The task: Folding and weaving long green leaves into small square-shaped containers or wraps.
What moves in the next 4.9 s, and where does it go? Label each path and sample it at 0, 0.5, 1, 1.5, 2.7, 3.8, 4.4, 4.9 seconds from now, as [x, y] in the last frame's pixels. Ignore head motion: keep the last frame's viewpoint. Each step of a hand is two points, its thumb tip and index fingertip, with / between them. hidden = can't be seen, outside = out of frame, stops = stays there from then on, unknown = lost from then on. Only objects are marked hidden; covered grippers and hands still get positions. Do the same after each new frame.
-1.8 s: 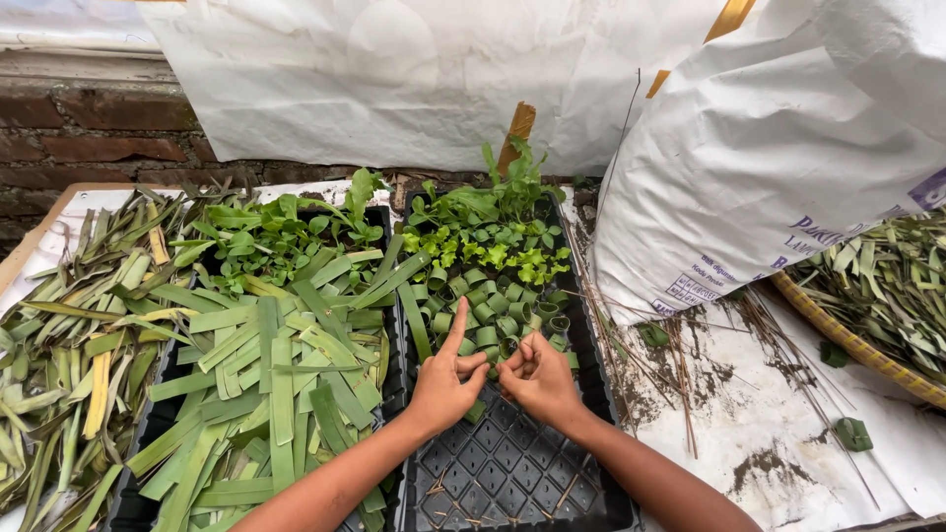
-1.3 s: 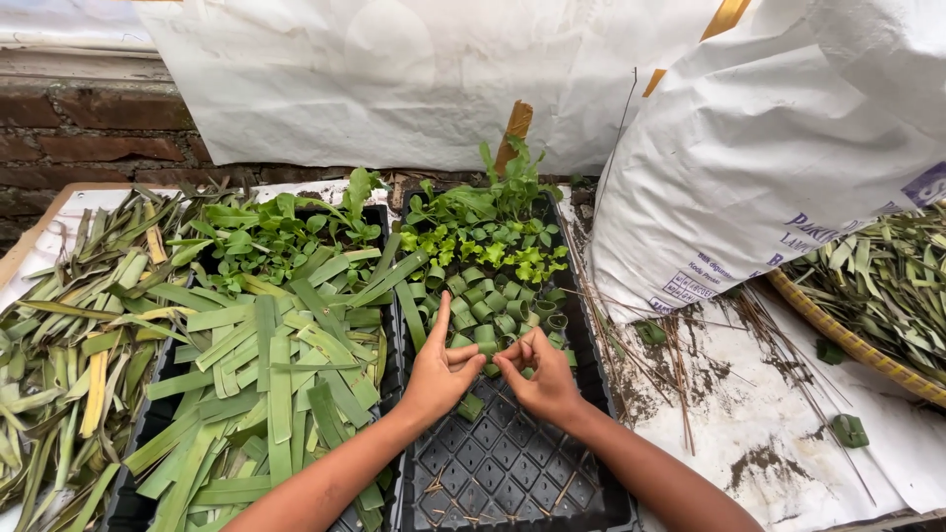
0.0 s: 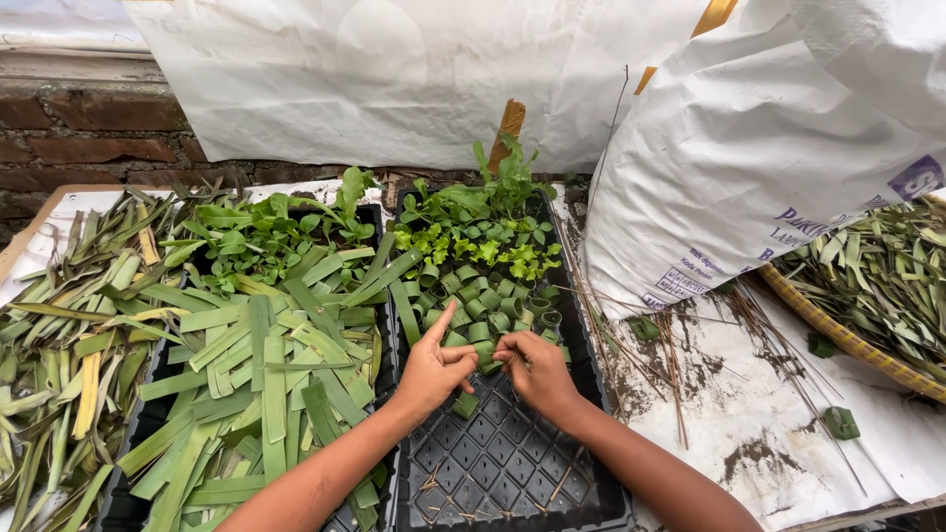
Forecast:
left hand: [472, 359]/[451, 300] [478, 365]/[464, 310] [478, 368]/[474, 318] [477, 368]/[479, 328] [476, 357]/[468, 321] [485, 366]/[484, 337] [483, 367]/[480, 336] [471, 349]/[467, 322]
right hand: [495, 347]/[498, 355] [495, 352]/[497, 361] [495, 351]/[496, 358] [492, 360]/[498, 362] [493, 353]/[509, 332] [493, 360]/[511, 345] [501, 345]/[511, 336] [492, 345]/[491, 339]

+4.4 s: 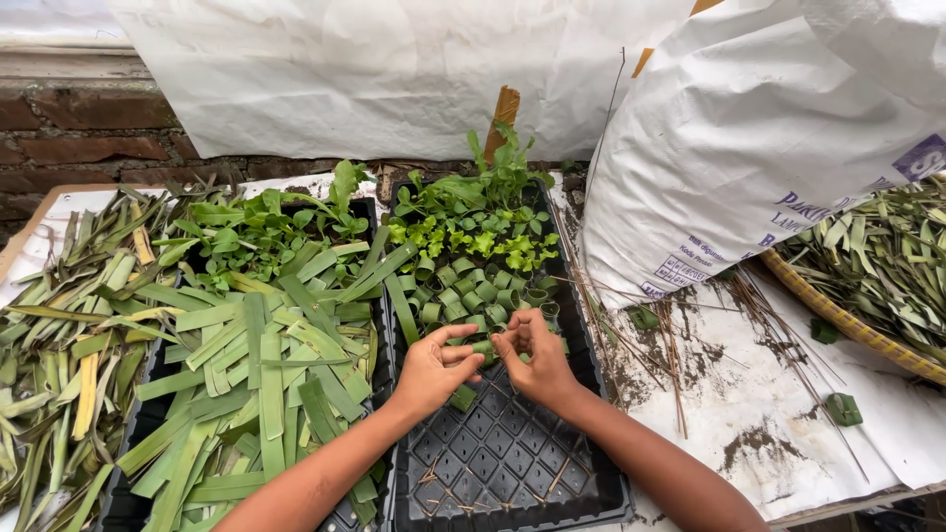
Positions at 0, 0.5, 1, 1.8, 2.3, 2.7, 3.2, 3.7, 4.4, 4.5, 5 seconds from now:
rolled green leaf ring: [483, 350] [474, 334] [473, 336] [477, 336] [447, 349] [449, 348] [450, 353] [457, 361] stops
thin brown stick: hidden hidden hidden hidden hidden hidden [533, 418] [608, 287] hidden hidden hidden
left hand: [480, 360]/[476, 329] [467, 342]/[464, 315] [466, 348]/[462, 315] [471, 346]/[459, 305] [467, 341]/[469, 336] [465, 341]/[471, 337] [464, 345]/[472, 346] [473, 354]/[481, 357] [469, 353]/[478, 351] [470, 354]/[479, 352] [473, 358]/[481, 359]
right hand: [498, 338]/[508, 328] [489, 338]/[488, 332] [487, 337]/[482, 332] [487, 347]/[492, 342] [511, 332]/[493, 320] [543, 393]/[546, 394] [534, 421]/[534, 418] [610, 315]/[609, 315] [596, 310]/[597, 312] [600, 312]/[600, 317] [604, 297]/[609, 301]

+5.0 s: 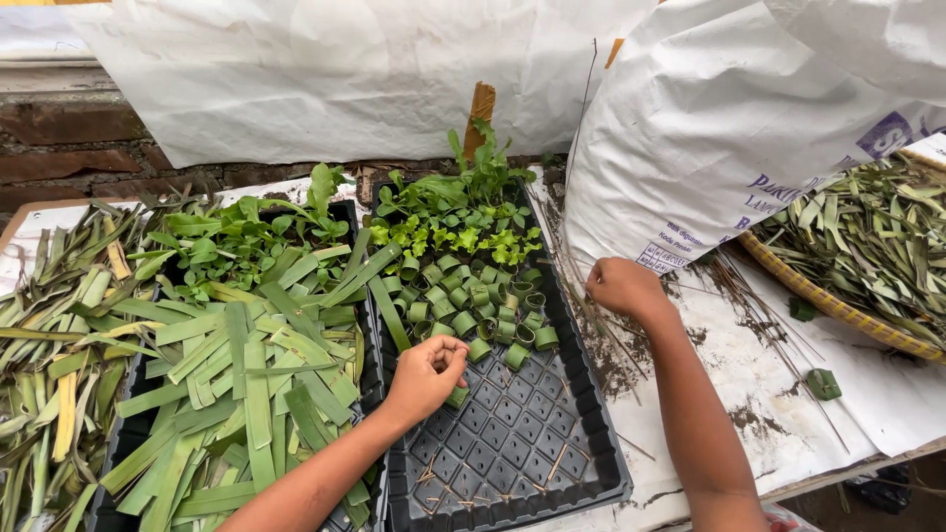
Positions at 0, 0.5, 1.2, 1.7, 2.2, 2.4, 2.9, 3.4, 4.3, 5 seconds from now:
rolled green leaf ring: [445, 359] [444, 359] [441, 358] [438, 348] [446, 349] [448, 350] [451, 346] [457, 345] [465, 347] [458, 339]
thin brown stick: hidden [621, 258] [701, 320] stops
left hand: [461, 356]/[469, 356] [460, 354]/[470, 354] [458, 352]/[468, 353] [446, 337]/[456, 336] [449, 333]/[457, 335] [450, 334]/[459, 334] [449, 332]/[461, 331] stops
right hand: [589, 288]/[594, 292] [636, 284]/[633, 282] [570, 278]/[556, 250] [487, 325]/[469, 308] [459, 338]/[453, 317] [465, 339]/[461, 303] [469, 336]/[462, 298] [474, 334]/[462, 304] [480, 337]/[482, 326] [485, 325]/[484, 307]

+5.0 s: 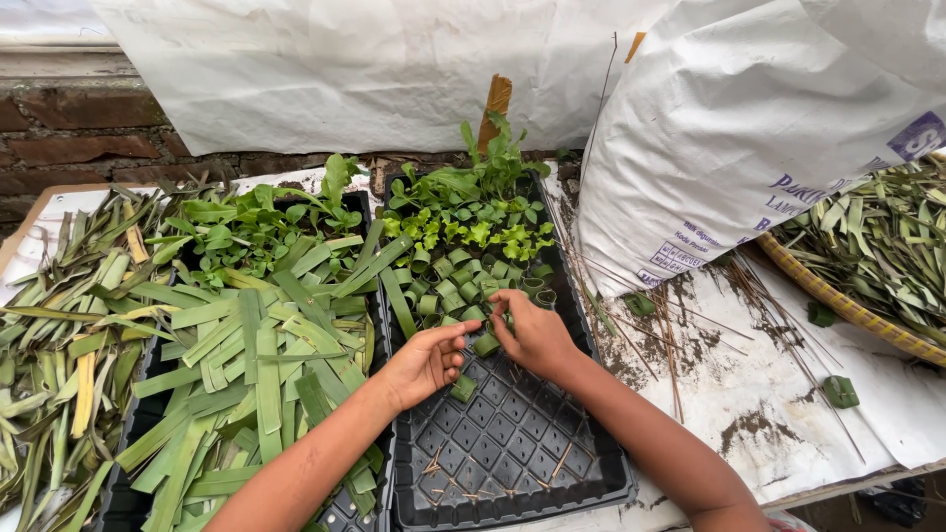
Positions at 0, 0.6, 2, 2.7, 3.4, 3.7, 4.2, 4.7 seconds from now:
rolled green leaf ring: [467, 332] [462, 349] [418, 367] stops
left hand: [462, 329]/[478, 325] [477, 345]/[481, 343] [325, 369]/[294, 307] [286, 344]/[241, 299] [291, 370]/[229, 319] [250, 353]/[210, 305] [256, 336]/[214, 311] [257, 339]/[207, 287]

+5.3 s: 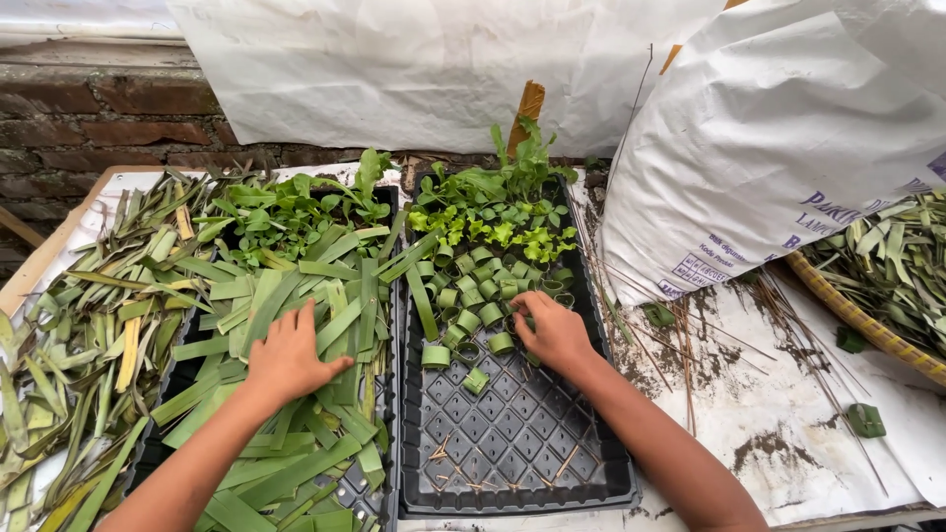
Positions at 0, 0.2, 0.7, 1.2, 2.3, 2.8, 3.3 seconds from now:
left hand: [349, 360]/[311, 303] [310, 338]/[286, 291] [327, 334]/[305, 288] [319, 332]/[301, 291] [349, 364]/[326, 310] [322, 339]/[290, 295] [316, 303]/[294, 266]

